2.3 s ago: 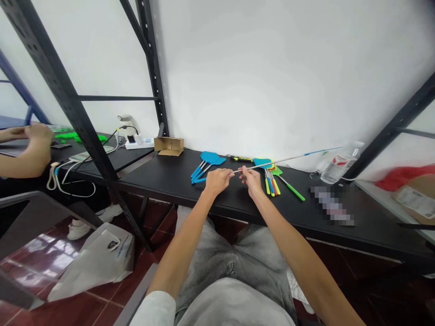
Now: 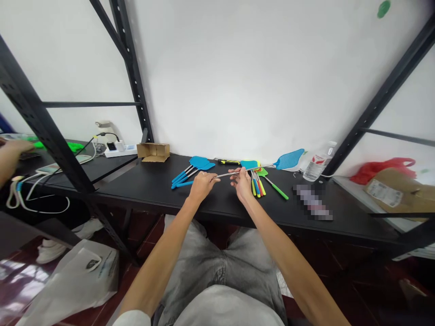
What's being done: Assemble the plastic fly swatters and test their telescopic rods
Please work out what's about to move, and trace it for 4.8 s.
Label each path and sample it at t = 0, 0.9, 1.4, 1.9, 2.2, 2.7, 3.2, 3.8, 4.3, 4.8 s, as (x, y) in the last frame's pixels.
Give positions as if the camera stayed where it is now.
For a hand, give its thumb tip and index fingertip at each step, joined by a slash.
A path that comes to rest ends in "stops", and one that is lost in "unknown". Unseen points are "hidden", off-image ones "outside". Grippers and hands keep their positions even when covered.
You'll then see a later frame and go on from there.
blue telescopic fly swatter: (241, 172) (246, 175) (240, 173) (255, 170) (241, 154) (237, 136) (255, 145) (245, 146) (247, 155) (255, 163)
left hand: (219, 179)/(217, 176) (224, 181)/(221, 180) (224, 179)/(221, 178) (224, 179)/(222, 179) (227, 173)/(224, 176) (223, 174)/(223, 175) (226, 176)/(226, 176) (230, 182)/(230, 179) (239, 186)/(237, 184) (186, 175)/(185, 174)
right hand: (242, 166)/(236, 172) (252, 166)/(248, 172) (247, 168)/(242, 168) (256, 167)/(254, 170) (239, 164)/(238, 168) (235, 164)/(228, 167) (239, 164)/(229, 170) (239, 168)/(235, 170) (242, 175)/(241, 174) (244, 182)/(250, 172)

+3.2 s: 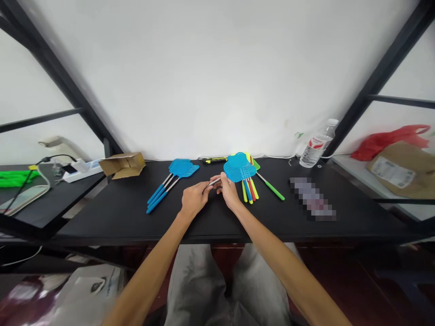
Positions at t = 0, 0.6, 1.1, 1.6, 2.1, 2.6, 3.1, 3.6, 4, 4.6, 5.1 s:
blue telescopic fly swatter: (224, 177) (188, 195) (203, 206) (229, 199) (217, 214) (185, 248) stops
blue telescopic fly swatter: (171, 181) (171, 181) (171, 181) (171, 181) (176, 183) (201, 171) (221, 183) (222, 182) (223, 183) (218, 185) (222, 184)
left hand: (210, 186)/(211, 184) (214, 195)/(215, 189) (226, 198)/(224, 193) (162, 194)/(162, 191) (167, 195)/(162, 195) (189, 186)/(187, 184) (211, 197)/(210, 191) (204, 192)/(206, 192) (206, 194)/(208, 188) (207, 193)/(208, 191) (205, 197)/(207, 190)
right hand: (222, 172)/(212, 179) (222, 177)/(219, 178) (228, 183)/(227, 180) (232, 188)/(239, 174) (227, 189)/(226, 178) (215, 190)/(211, 186) (218, 188)/(215, 187) (223, 184)/(219, 184) stops

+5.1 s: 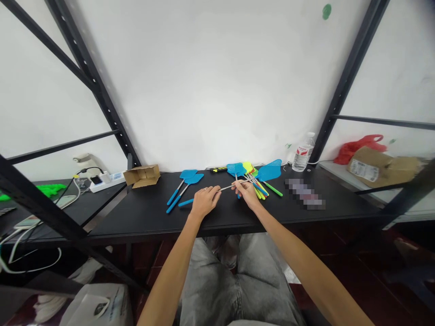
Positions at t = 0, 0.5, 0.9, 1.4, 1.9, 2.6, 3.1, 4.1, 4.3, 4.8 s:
blue telescopic fly swatter: (231, 186) (234, 186) (231, 186) (237, 182) (238, 182) (249, 181) (254, 180) (247, 180) (249, 180) (255, 179)
left hand: (220, 193)/(220, 190) (221, 193)/(220, 192) (218, 191)/(217, 192) (212, 190)/(213, 188) (212, 189)/(212, 190) (217, 193)/(216, 188) (215, 192)/(213, 191) (212, 193)/(211, 190) (214, 193)/(213, 191) (223, 193)/(221, 189)
right hand: (236, 182)/(232, 185) (232, 185)/(228, 190) (235, 182)/(231, 185) (241, 180)/(235, 182) (245, 177)/(240, 182) (234, 186)/(230, 186) (238, 181)/(234, 187) (248, 176)/(245, 181) (245, 178)/(242, 182) (237, 183)/(232, 186)

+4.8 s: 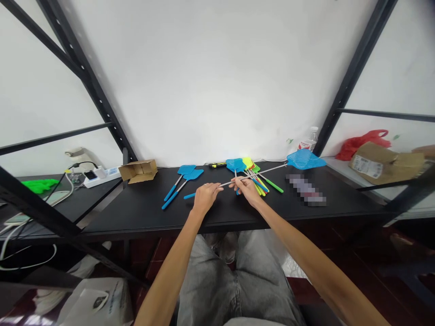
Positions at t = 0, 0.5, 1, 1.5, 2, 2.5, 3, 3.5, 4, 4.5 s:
blue telescopic fly swatter: (256, 175) (252, 175) (249, 176) (249, 176) (251, 173) (246, 176) (246, 179) (243, 178) (242, 179) (229, 179)
left hand: (222, 189)/(220, 185) (210, 186)/(208, 184) (204, 189)/(205, 184) (211, 190)/(213, 186) (216, 189)/(218, 186) stops
right hand: (236, 179)/(231, 182) (245, 173)/(240, 174) (247, 172)/(243, 176) (242, 173)/(238, 178) (238, 176)/(233, 178) (244, 174)/(243, 177) (235, 179)/(234, 181) (248, 171)/(241, 172) (257, 169)/(251, 172) (222, 180)/(219, 181)

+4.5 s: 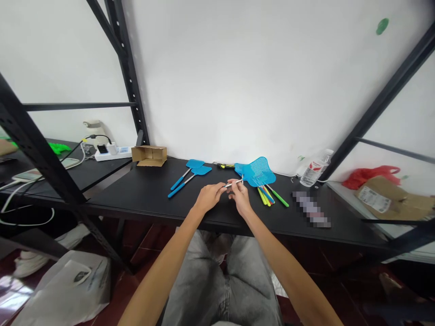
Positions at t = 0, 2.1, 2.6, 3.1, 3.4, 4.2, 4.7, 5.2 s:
blue telescopic fly swatter: (241, 181) (266, 182) stops
blue telescopic fly swatter: (190, 178) (190, 178) (190, 178) (194, 179) (214, 177) (229, 181) stops
left hand: (224, 188)/(226, 187) (222, 186)/(224, 186) (222, 187)/(224, 187) (191, 183)/(187, 184) (208, 183)/(206, 180) (222, 184)/(220, 186) (216, 182)/(215, 185) (224, 188)/(224, 182)

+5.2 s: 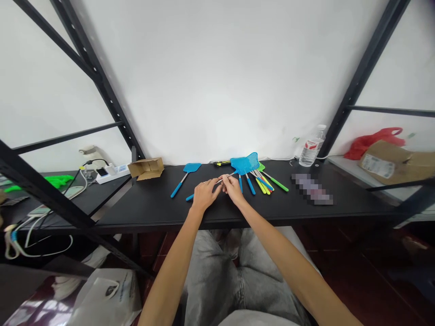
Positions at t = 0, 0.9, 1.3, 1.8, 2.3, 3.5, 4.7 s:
blue telescopic fly swatter: (225, 178) (226, 179) (229, 178) (231, 177) (234, 177) (238, 174) (236, 177)
right hand: (223, 175)/(219, 180) (228, 173)/(226, 179) (240, 170)/(235, 175) (220, 181)/(219, 184) (226, 175)/(225, 181) (221, 181)/(220, 185) (226, 177)/(223, 183)

